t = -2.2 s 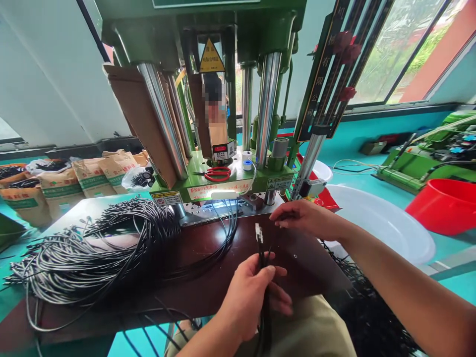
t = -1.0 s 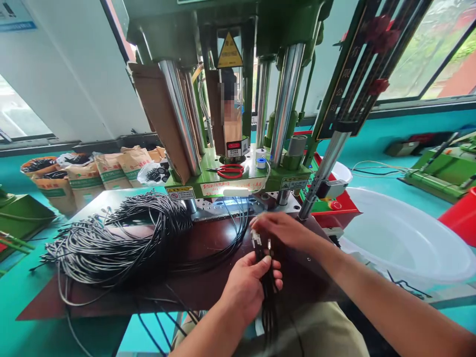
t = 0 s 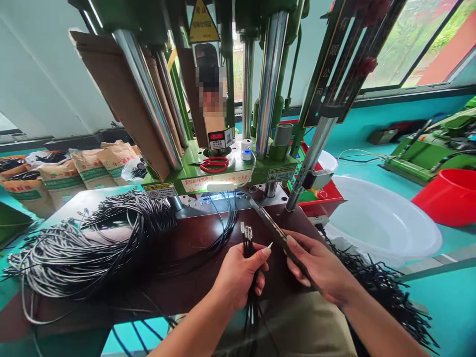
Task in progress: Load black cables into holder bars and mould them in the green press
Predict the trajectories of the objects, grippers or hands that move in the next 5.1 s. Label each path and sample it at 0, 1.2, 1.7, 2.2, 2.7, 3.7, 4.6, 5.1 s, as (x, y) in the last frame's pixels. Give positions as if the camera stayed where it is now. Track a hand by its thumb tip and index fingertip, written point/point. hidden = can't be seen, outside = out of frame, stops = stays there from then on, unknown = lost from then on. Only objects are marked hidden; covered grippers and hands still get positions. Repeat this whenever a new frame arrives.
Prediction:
left hand: (271, 248)/(265, 253) (271, 245)/(266, 246) (276, 241)/(271, 246) (280, 251)/(273, 253) (273, 246)/(269, 248) (275, 242)/(268, 253) (265, 234)/(263, 237) (268, 240)/(259, 237)

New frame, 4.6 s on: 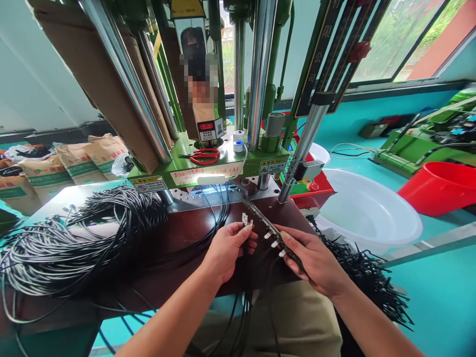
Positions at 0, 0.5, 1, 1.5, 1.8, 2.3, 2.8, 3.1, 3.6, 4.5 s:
bunch of black cables with white connectors: (245, 283) (249, 279) (248, 282) (246, 284) (248, 286) (250, 283) (251, 283) (250, 285) (258, 286) (260, 287)
long metal holder bar: (274, 234) (274, 233) (273, 229) (273, 232) (274, 233) (278, 237) (278, 235) (277, 236) (284, 237) (279, 239)
left hand: (255, 227)/(254, 230) (257, 232)/(249, 230) (264, 229)/(257, 234) (261, 228)/(255, 235) (261, 228)/(255, 234) (251, 223)/(245, 219) (259, 224)/(253, 234) (259, 224)/(252, 233) (251, 223)/(251, 225) (260, 228)/(256, 231)
right hand: (282, 233)/(270, 224) (283, 233)/(270, 223) (284, 233)/(272, 223) (281, 235)/(271, 224) (279, 237)/(270, 225) (286, 237)/(275, 226) (287, 239)/(276, 226) (285, 240)/(274, 227) (296, 241)/(283, 230) (290, 244)/(278, 233)

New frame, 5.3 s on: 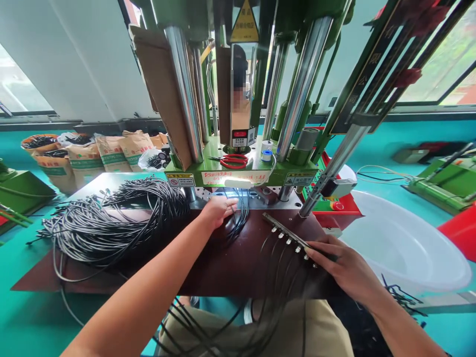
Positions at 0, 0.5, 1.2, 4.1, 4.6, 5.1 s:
bunch of black cables with moulded ends: (238, 222) (236, 220) (227, 214) hidden hidden hidden
long metal holder bar: hidden hidden (235, 176) (235, 182) (237, 204) (237, 204)
left hand: (242, 200)/(234, 202) (245, 200)/(247, 198) (245, 199)/(244, 199) unknown
right hand: (308, 250)/(303, 248) (306, 251)/(303, 245) (244, 179)/(247, 170) (259, 177)/(256, 181) (273, 201)/(273, 201) (433, 302)/(436, 297)

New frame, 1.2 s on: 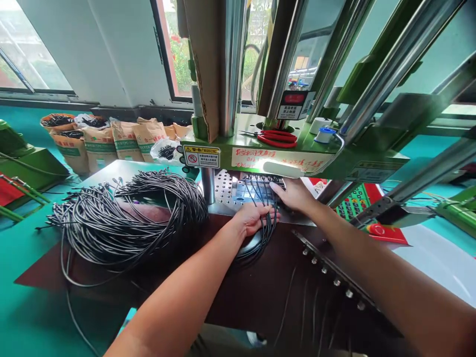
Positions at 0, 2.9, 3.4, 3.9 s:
long metal holder bar: (262, 179) (262, 187) (265, 213) (265, 213)
right hand: (272, 184)/(274, 174) (292, 184)/(286, 188) (313, 218)/(312, 216) outside

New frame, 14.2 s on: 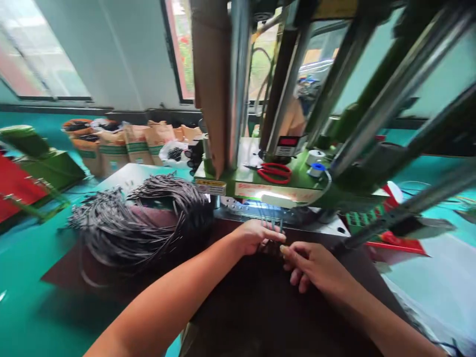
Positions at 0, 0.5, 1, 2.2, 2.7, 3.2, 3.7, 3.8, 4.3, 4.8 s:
bunch of black cables with white connectors: (271, 238) (273, 236) (273, 234) (267, 232) (268, 229) (270, 226) (269, 231) stops
left hand: (289, 239)/(281, 234) (288, 234)/(281, 232) (284, 230)/(282, 233) (275, 229)/(276, 231) (274, 225)/(275, 233) (273, 216)/(268, 233) (277, 226)/(274, 232) (279, 230)/(276, 232) (282, 236)/(276, 232) (274, 223)/(280, 232)
right hand: (281, 244)/(286, 259) (289, 225)/(282, 221) (292, 221)/(285, 215) (283, 223)/(278, 226) (283, 223)/(278, 225) (285, 223)/(279, 224) (280, 229)/(277, 230) (281, 228)/(277, 230) (288, 229)/(275, 214) (286, 235)/(269, 214)

